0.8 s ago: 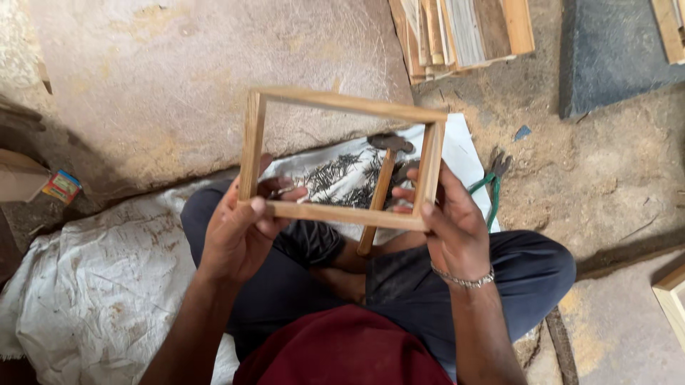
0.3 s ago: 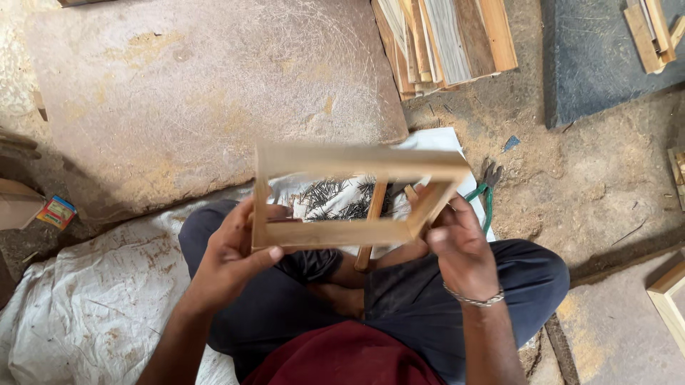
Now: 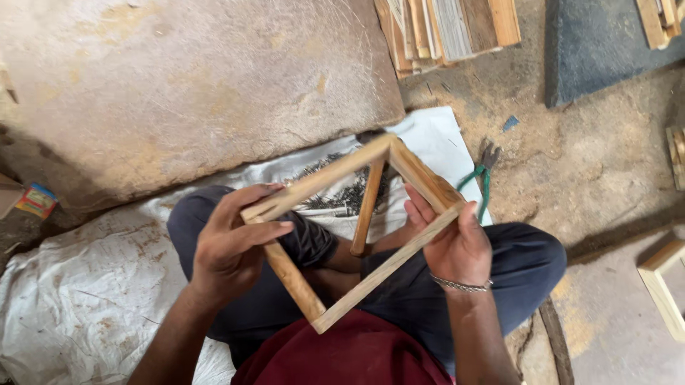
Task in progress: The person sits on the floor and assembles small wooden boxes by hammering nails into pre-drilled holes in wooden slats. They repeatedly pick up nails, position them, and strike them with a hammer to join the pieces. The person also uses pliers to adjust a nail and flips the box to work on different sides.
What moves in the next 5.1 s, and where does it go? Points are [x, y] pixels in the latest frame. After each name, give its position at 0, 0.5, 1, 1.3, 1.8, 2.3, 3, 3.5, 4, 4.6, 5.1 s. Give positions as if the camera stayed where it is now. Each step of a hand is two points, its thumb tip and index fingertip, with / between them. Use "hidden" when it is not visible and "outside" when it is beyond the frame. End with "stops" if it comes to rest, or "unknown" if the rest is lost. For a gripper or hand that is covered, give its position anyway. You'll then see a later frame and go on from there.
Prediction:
rectangular wooden box frame: [351, 227] [350, 223] [371, 211] [356, 217] [348, 215] [370, 197] [334, 190] [290, 97] [268, 83] [269, 84] [245, 89]
left hand: [272, 228]/[291, 228] [264, 212]/[231, 172] [279, 195]/[266, 169] [276, 200]/[263, 174] [247, 193]/[250, 156] [284, 203]/[286, 182] [244, 207]/[265, 197] [221, 140]/[234, 129] [235, 129]/[201, 117] [249, 143]/[238, 130] [181, 73]/[190, 86]
right hand: [482, 203]/[433, 176] [470, 229]/[448, 189] [457, 230]/[446, 192] [449, 230]/[442, 205] [429, 241]/[425, 199] [454, 216]/[436, 214] [417, 208]/[408, 167] [389, 202]/[385, 188] [367, 215]/[369, 207] stops

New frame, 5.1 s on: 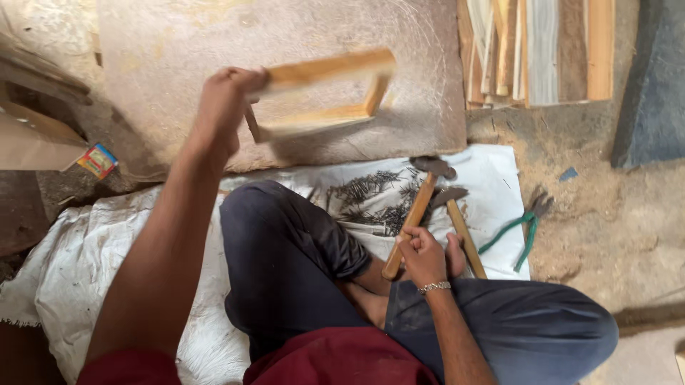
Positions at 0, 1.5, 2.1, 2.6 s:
rectangular wooden box frame: [316, 94] [288, 78] stops
hammer with orange-brown wooden handle: [414, 216] [425, 208] [458, 225] [458, 225]
left hand: [261, 69]/[265, 81] [278, 228]/[228, 198] outside [436, 249]/[443, 241]
right hand: [398, 240]/[403, 233] [424, 222]/[424, 224] [524, 168]/[546, 133] [530, 185]/[534, 151]

